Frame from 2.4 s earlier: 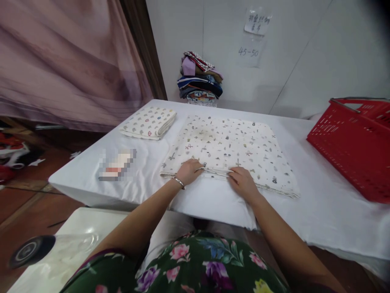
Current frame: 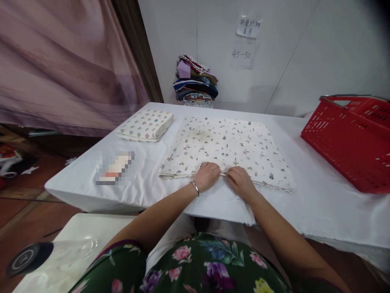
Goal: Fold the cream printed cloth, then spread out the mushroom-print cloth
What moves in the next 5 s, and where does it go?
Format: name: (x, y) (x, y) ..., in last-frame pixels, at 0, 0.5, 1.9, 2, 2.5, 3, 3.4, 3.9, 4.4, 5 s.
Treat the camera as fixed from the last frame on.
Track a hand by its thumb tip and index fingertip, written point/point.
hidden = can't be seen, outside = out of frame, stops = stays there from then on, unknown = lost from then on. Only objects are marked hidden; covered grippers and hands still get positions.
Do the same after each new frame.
left hand: (219, 173)/(219, 175) (218, 170)/(218, 174) (220, 172)/(217, 174) (220, 173)/(217, 175) (219, 175)/(219, 174) (222, 177)/(221, 179) (221, 176)/(221, 177) (218, 179)/(220, 173) (195, 176)/(202, 173) (165, 175)/(169, 173)

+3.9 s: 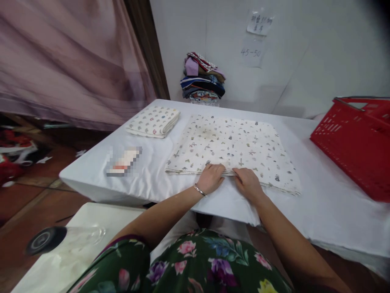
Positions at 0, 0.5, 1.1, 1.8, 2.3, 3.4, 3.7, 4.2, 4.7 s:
left hand: (223, 177)/(225, 171) (200, 173)/(207, 171) (170, 171)/(175, 169) (174, 170)/(181, 164) (195, 170)/(197, 170) (199, 172)/(198, 174) (201, 169)/(204, 170) (200, 170)/(203, 169) (201, 176)/(203, 174)

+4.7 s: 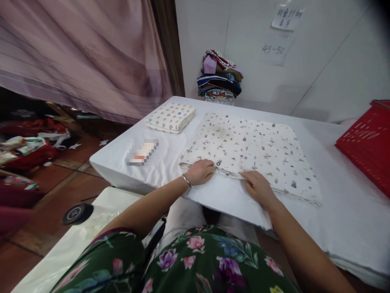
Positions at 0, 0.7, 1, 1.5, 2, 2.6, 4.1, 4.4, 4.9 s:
large cream printed cloth: (247, 149) (247, 149) (248, 149) (248, 150) (248, 149) (247, 149) (238, 147) stops
left hand: (213, 172)/(215, 171) (212, 168)/(212, 170) (208, 169)/(212, 170) (202, 168)/(207, 169) (206, 167)/(205, 169) (205, 171)/(204, 173) (176, 166)/(179, 164) (176, 167)/(178, 166) (172, 169)/(177, 168)
right hand: (247, 181)/(240, 176) (247, 181)/(241, 176) (247, 181)/(241, 176) (248, 181)/(241, 177) (248, 181)/(242, 177) (246, 182)/(240, 177) (241, 186)/(237, 178) stops

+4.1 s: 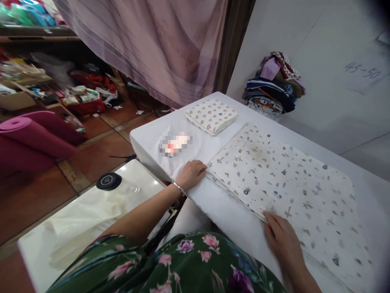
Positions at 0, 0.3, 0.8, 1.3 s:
right hand: (267, 225)/(264, 213) (266, 225)/(264, 214) (267, 226)/(263, 215) (243, 207)/(239, 197)

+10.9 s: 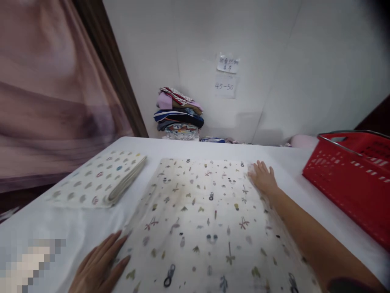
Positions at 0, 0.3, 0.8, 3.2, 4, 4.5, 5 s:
large cream printed cloth: (206, 213) (206, 217) (216, 215) (216, 214) (211, 243) stops
left hand: (118, 262)/(123, 236) (123, 261)/(126, 239) (126, 260)/(128, 238) unknown
right hand: (250, 175)/(253, 167) (251, 182)/(254, 175) (270, 215)/(270, 200) outside outside outside outside

